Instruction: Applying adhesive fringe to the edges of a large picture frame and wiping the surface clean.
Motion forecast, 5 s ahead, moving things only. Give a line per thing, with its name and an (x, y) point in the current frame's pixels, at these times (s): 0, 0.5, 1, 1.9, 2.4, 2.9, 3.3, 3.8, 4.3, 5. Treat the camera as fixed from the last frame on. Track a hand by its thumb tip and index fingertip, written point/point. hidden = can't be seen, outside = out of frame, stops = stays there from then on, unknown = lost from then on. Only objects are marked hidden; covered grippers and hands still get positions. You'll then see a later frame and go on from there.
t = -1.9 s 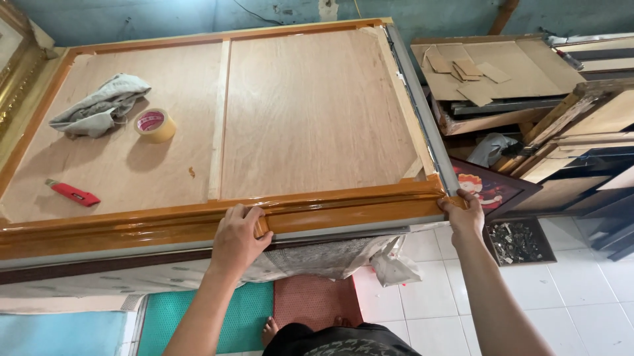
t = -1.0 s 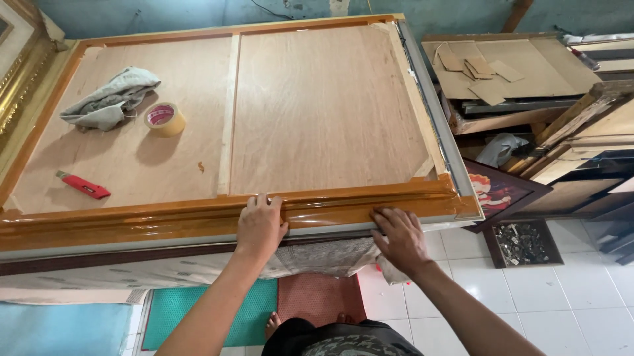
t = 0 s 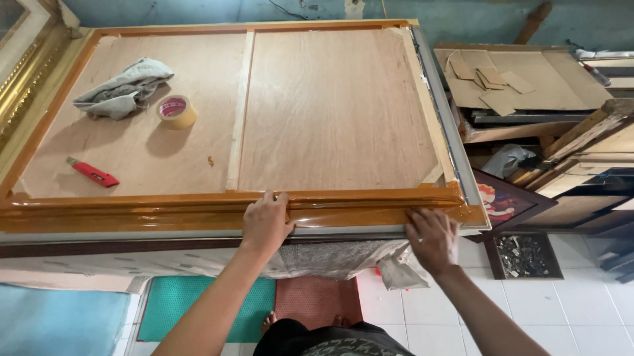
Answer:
brown tape roll: (284, 215) (178, 229) (204, 221) (184, 212) (162, 202) (151, 208) (203, 216) hidden hidden hidden
left hand: (293, 222)/(284, 206) (185, 247)/(185, 214) (209, 230)/(211, 210) (211, 226)/(211, 208) (188, 225)/(178, 190) (166, 221)/(164, 196) (209, 221)/(205, 206) (211, 224)/(204, 205) stops
right hand: (406, 224)/(411, 215) (392, 217)/(386, 214) (276, 240)/(273, 235) (321, 232)/(322, 222) (413, 210)/(410, 206) (405, 216)/(399, 216) (328, 229)/(326, 225) (298, 235)/(294, 227) (346, 225)/(350, 216) (384, 219)/(387, 211)

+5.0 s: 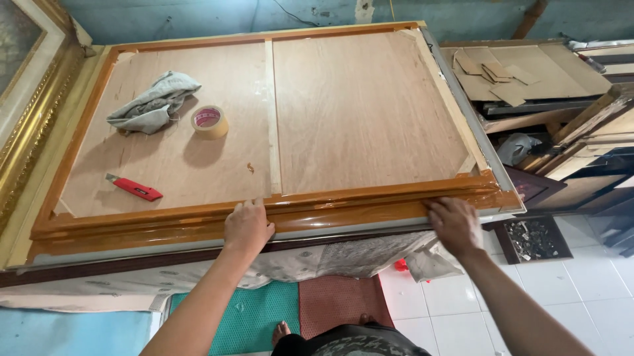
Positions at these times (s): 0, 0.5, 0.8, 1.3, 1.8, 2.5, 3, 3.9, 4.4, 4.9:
brown tape roll: hidden hidden (254, 220) hidden hidden hidden (80, 245) outside outside hidden
left hand: (272, 226)/(257, 207) (270, 226)/(255, 208) (264, 227)/(253, 211) (264, 226)/(254, 211) (258, 228)/(249, 211) (256, 227)/(246, 212) (73, 264)/(90, 223) outside outside outside
right hand: (431, 211)/(431, 204) (393, 220)/(393, 213) (378, 214)/(379, 210) (326, 227)/(328, 216) (289, 234)/(293, 222) (310, 226)/(311, 217) (281, 221)/(281, 220) (39, 251)/(39, 253) (27, 250)/(25, 251) (15, 256)/(18, 253)

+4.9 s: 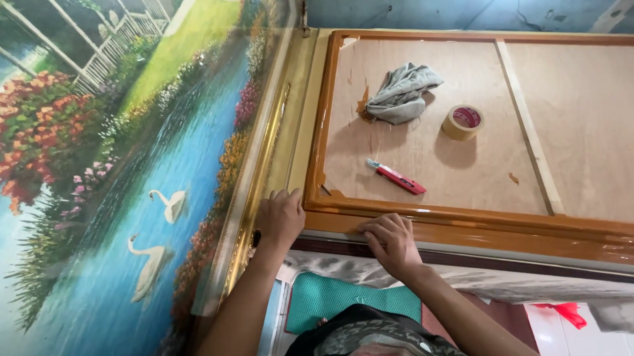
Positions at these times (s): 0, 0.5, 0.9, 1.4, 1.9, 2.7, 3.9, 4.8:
red utility knife: (397, 177) (397, 177) (397, 177) (397, 177) (397, 177) (397, 177) (397, 177) (314, 241)
left hand: (297, 207)/(294, 212) (300, 207)/(302, 208) (299, 204)/(301, 205) (294, 203)/(292, 192) (294, 208)/(288, 206) (297, 206)/(292, 202) (290, 207)/(266, 195) (301, 209)/(274, 192)
right hand: (364, 234)/(360, 231) (390, 246)/(387, 231) (431, 245)/(433, 233) (461, 261)/(473, 235) (359, 253)/(362, 230) (359, 260)/(355, 229) (301, 255)/(299, 239) (294, 235)/(304, 246)

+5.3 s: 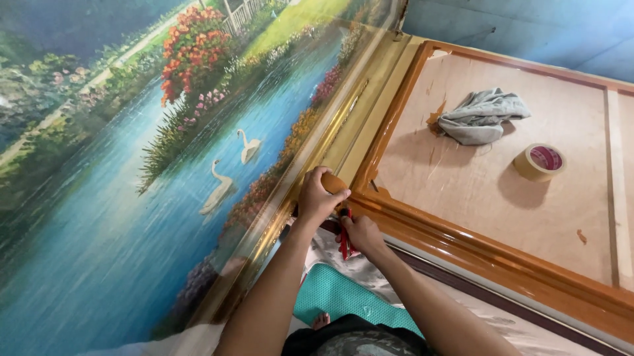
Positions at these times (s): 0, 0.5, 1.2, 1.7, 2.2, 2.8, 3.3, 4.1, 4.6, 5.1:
brown tape roll: (332, 184) (332, 186) (357, 193) (405, 169) (439, 153) stops
red utility knife: (346, 231) (345, 238) (381, 219) (458, 201) (472, 196) stops
grey cloth rag: (481, 117) (481, 117) (481, 117) (481, 117) (481, 117) (512, 122) (430, 235) (530, 282) outside outside
left hand: (348, 194)/(331, 173) (346, 195)/(330, 173) (371, 205)/(344, 199) (429, 177)/(413, 180) (455, 168)/(453, 150) (468, 173)/(467, 155) (351, 248)/(347, 217) (402, 281)/(405, 250) (537, 336)/(556, 309) (577, 354)/(603, 325)
right hand: (333, 219)/(339, 231) (335, 225)/(337, 237) (385, 193)/(375, 186) (455, 212)/(456, 199) (476, 171)/(477, 149) (521, 125)/(538, 125) (407, 259)/(411, 240) (486, 292)/(492, 280) outside outside

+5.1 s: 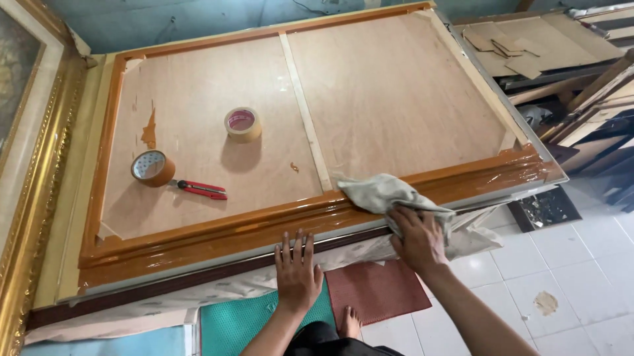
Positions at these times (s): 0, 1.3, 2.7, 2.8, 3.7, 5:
grey cloth rag: (394, 201) (333, 213) (221, 226) (241, 220) (348, 209) (481, 177)
left hand: (318, 264)/(311, 235) (224, 292)/(206, 259) (102, 322)/(58, 303) (103, 328)/(60, 303) (191, 290)/(166, 267) (465, 226)/(473, 193)
right hand: (395, 238)/(390, 211) (300, 252)/(300, 239) (194, 278)/(174, 260) (215, 277)/(197, 258) (324, 253)/(314, 225) (497, 209)/(485, 186)

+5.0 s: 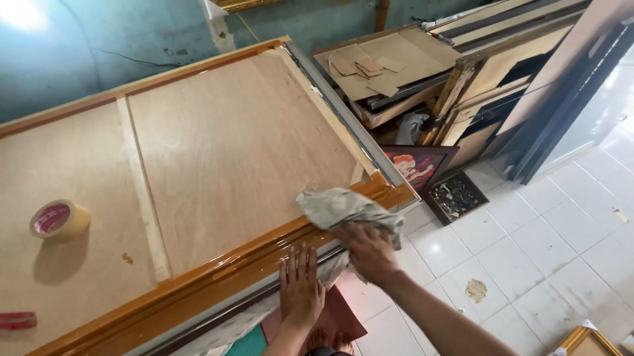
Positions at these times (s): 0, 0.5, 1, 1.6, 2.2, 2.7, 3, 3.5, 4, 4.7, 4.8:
grey cloth rag: (350, 211) (408, 189) (435, 217) (297, 199) (209, 205) (218, 203) stops
yellow tape roll with pink core: (59, 221) (59, 221) (59, 221) (59, 221) (59, 221) (59, 221) (64, 218) (70, 253) (76, 315) outside (169, 351)
left hand: (320, 280)/(313, 248) (386, 253)/(381, 218) (416, 224)/(416, 191) (325, 282)/(304, 279) outside outside outside outside outside outside outside
right hand: (351, 252)/(335, 231) (407, 220)/(401, 198) (452, 213)/(439, 216) (323, 170)/(307, 180) (256, 218)/(222, 218) (42, 296)/(38, 291) (13, 258)/(18, 245) (5, 247)/(13, 255) outside/(21, 326) outside outside/(128, 343)

